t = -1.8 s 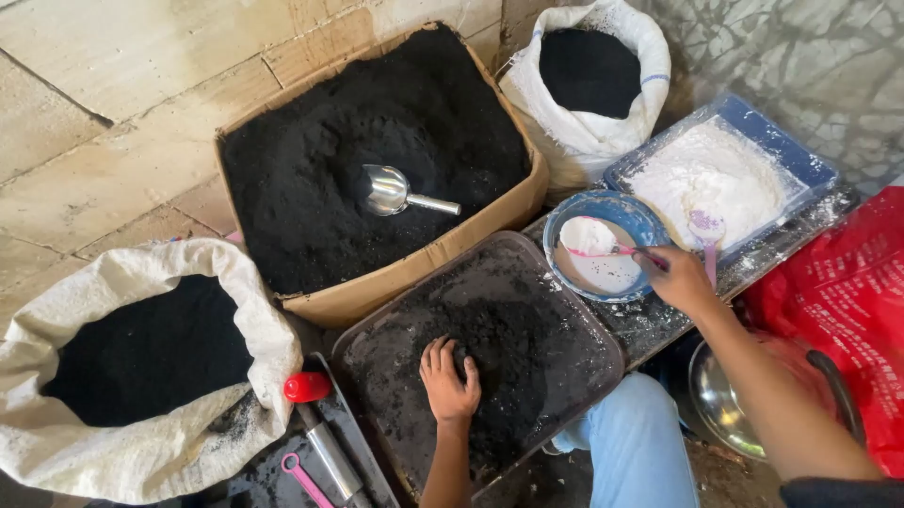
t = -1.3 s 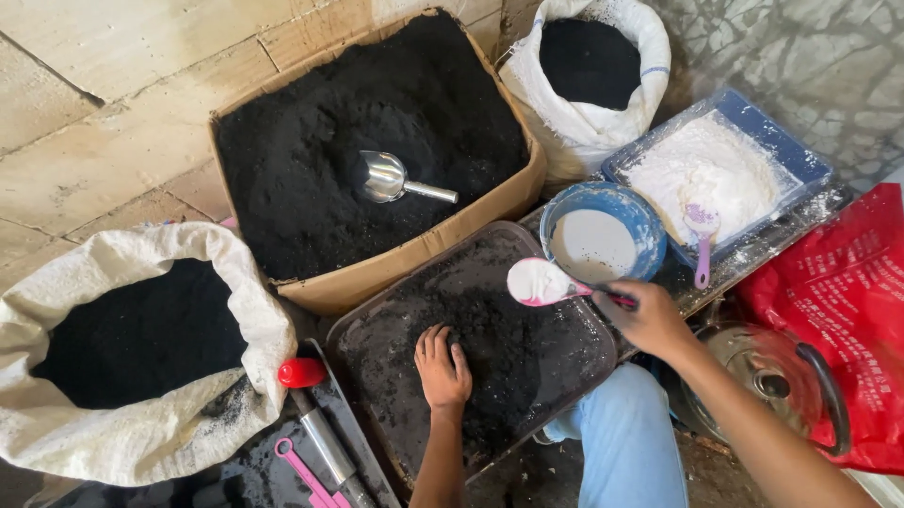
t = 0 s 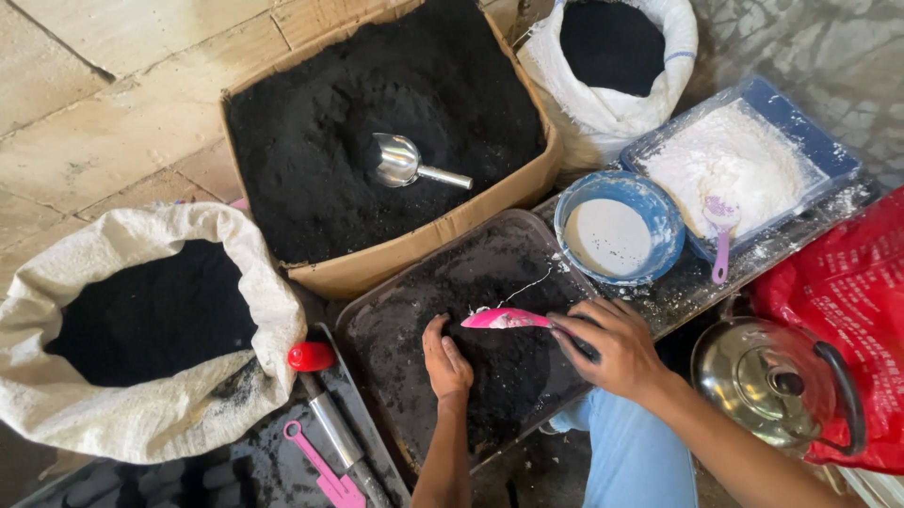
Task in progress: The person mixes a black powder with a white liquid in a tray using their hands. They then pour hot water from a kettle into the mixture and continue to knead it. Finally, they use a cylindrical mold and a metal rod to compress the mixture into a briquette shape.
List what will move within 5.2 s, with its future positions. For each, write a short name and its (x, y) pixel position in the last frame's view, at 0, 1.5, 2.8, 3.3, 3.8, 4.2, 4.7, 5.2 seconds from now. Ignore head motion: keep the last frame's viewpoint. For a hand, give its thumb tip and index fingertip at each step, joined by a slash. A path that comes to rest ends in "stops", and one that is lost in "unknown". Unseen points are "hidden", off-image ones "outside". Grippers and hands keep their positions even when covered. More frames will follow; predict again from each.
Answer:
pink plastic ladle: (525, 320) (519, 318) (524, 311) (542, 295) (539, 299) (560, 266) (549, 279) (532, 310)
right hand: (555, 332)/(550, 325) (543, 328)/(541, 323) (547, 322)/(545, 318) (584, 315)/(578, 306) (574, 321)/(570, 312) (616, 294)/(607, 276) (591, 301)/(582, 291) (555, 323)/(557, 318)

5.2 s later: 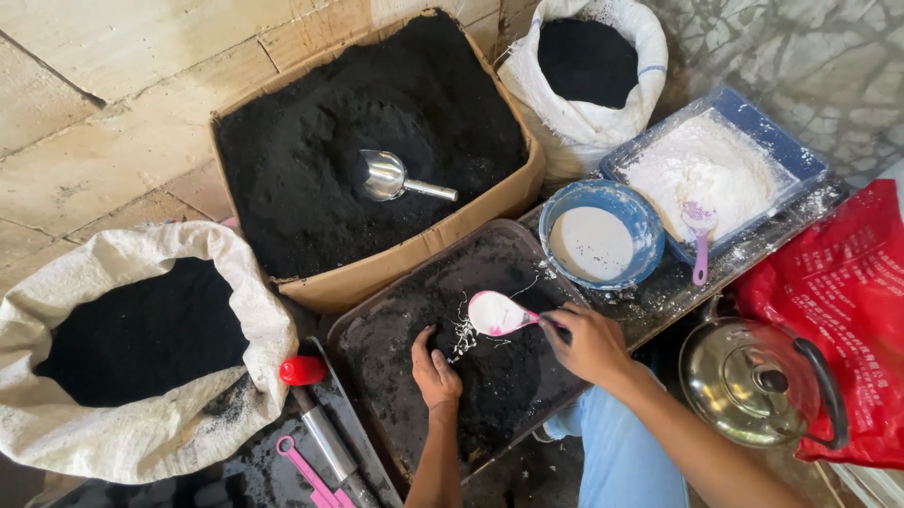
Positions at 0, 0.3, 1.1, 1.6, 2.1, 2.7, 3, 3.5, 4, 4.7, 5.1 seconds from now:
pink plastic ladle: (518, 316) (552, 282) (636, 249) (628, 256) stops
steel kettle with black handle: (756, 381) (756, 381) (756, 381) (756, 381) (757, 386) (806, 404) (730, 375) (646, 356) (622, 357) (597, 358) (621, 350)
right hand: (541, 328)/(543, 323) (590, 281)/(589, 295) (653, 263)/(660, 266) (729, 296)/(735, 291) (792, 375)/(805, 386) (881, 370)/outside (792, 339)/(800, 321) (655, 310)/(688, 302) (603, 308)/(636, 297) (564, 303)/(579, 304) (629, 304)/(649, 303)

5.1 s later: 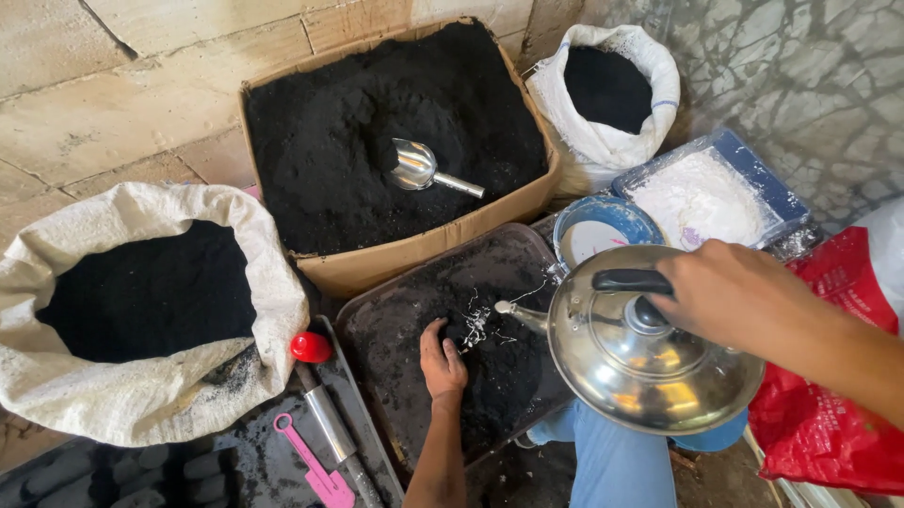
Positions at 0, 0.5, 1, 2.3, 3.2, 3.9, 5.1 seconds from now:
steel kettle with black handle: (653, 340) (830, 396) (800, 428) (730, 395) stops
black powder mixture: (494, 358) (494, 358) (494, 358) (485, 353) (472, 359) stops
left hand: (444, 340)/(445, 320) (443, 344)/(441, 323) (451, 340)/(447, 320) (448, 344)/(432, 318) (434, 344)/(435, 325) (428, 332)/(434, 309) (444, 334)/(437, 309)
right hand: (661, 300)/(677, 302) (869, 342)/(887, 360) (862, 414)/(878, 427) (523, 325)/(530, 299) (452, 320)/(464, 324) (446, 376)/(447, 316) (449, 328)/(458, 322)

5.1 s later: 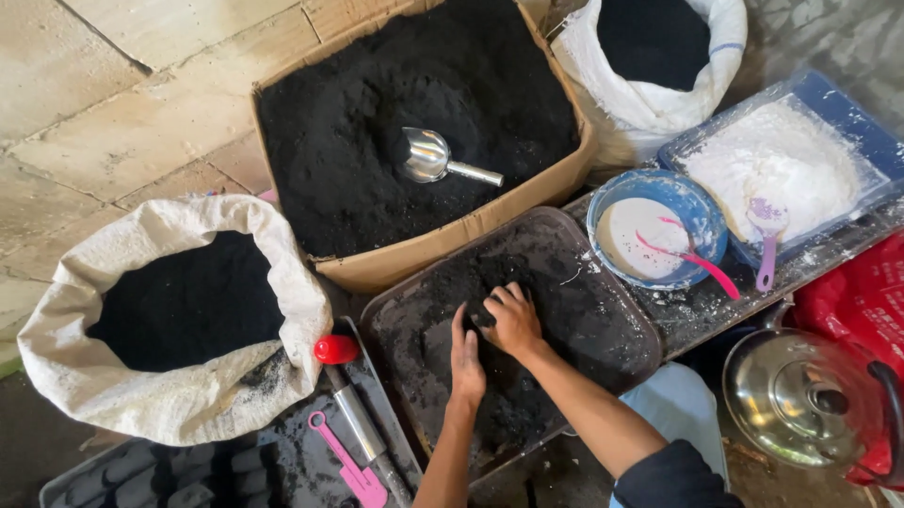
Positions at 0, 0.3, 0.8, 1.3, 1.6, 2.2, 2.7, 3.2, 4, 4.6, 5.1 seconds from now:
black powder mixture: (501, 353) (499, 347) (503, 342) (515, 348) (508, 346) (510, 342) (518, 345) (513, 349) (497, 353) (515, 340) (507, 346)
left hand: (469, 331)/(462, 303) (465, 349)/(464, 323) (494, 301)/(497, 280) (495, 325)/(495, 345) (465, 352)/(465, 331) (493, 326)/(499, 304) (526, 349)/(499, 326) (511, 321)/(496, 331) (469, 341)/(461, 319) (483, 278)/(479, 257) (515, 367)/(493, 324)
right hand: (479, 319)/(489, 313) (491, 288)/(494, 285) (496, 353)/(493, 317) (517, 336)/(518, 301) (505, 277)/(499, 254) (498, 336)/(507, 332) (513, 307)/(503, 300) (512, 317)/(503, 293) (483, 333)/(487, 312) (531, 285)/(528, 266) (496, 353)/(489, 317)

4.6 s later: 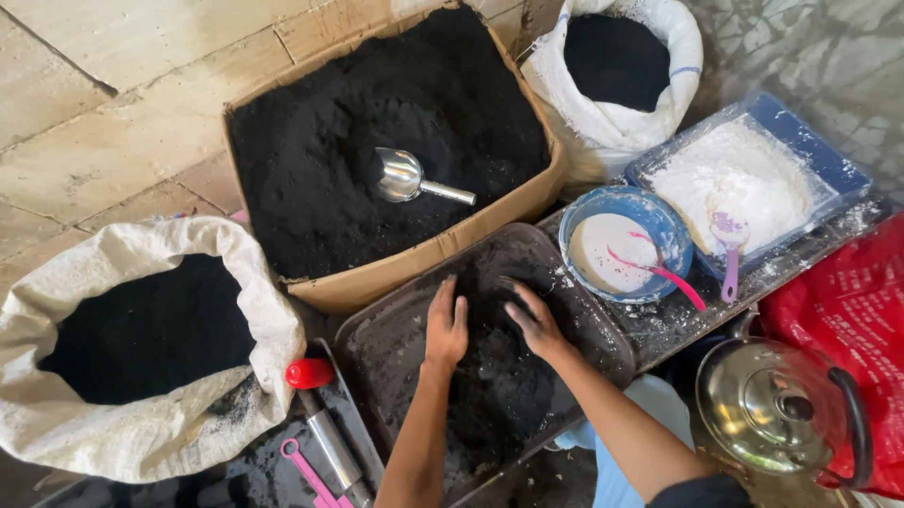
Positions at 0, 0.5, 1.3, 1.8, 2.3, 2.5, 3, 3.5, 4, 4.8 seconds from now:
left hand: (458, 297)/(455, 276) (492, 387)/(469, 344) (440, 336)/(452, 328) (440, 347)/(447, 319) (467, 364)/(458, 334) (470, 359)/(454, 330) (469, 391)/(452, 358) (483, 378)/(431, 356) (468, 339)/(474, 325) (499, 443)/(455, 374)
right hand: (506, 304)/(504, 284) (472, 374)/(465, 337) (481, 315)/(473, 300) (473, 334)/(467, 304) (479, 364)/(463, 329) (479, 340)/(471, 332) (465, 341)/(471, 318) (444, 322)/(436, 319) (481, 359)/(477, 346) (521, 407)/(531, 314)

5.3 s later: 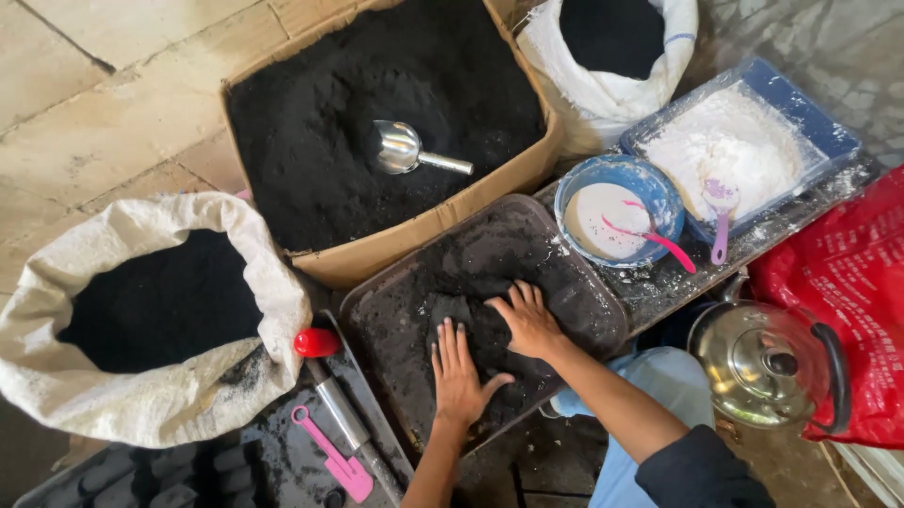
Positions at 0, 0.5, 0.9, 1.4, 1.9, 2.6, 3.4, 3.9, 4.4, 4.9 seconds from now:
black powder mixture: (489, 332) (487, 328) (487, 335) (487, 316) (487, 328) (477, 350) (481, 338) (477, 326) (485, 341) (473, 321)
left hand: (514, 374)/(458, 325) (443, 305)/(420, 282) (482, 324)/(471, 300) (476, 313)/(471, 320) (439, 326)/(426, 311) (427, 343)/(419, 325) (454, 316)/(443, 296) (444, 279)/(457, 267) (461, 320)/(473, 304) (454, 306)/(446, 287)
right hand: (510, 343)/(490, 302) (535, 319)/(536, 273) (473, 320)/(464, 290) (477, 304)/(481, 314) (507, 256)/(524, 236) (436, 338)/(427, 300) (463, 325)/(457, 310) (469, 271)/(464, 261) (480, 314)/(469, 303) (462, 303)/(460, 288)

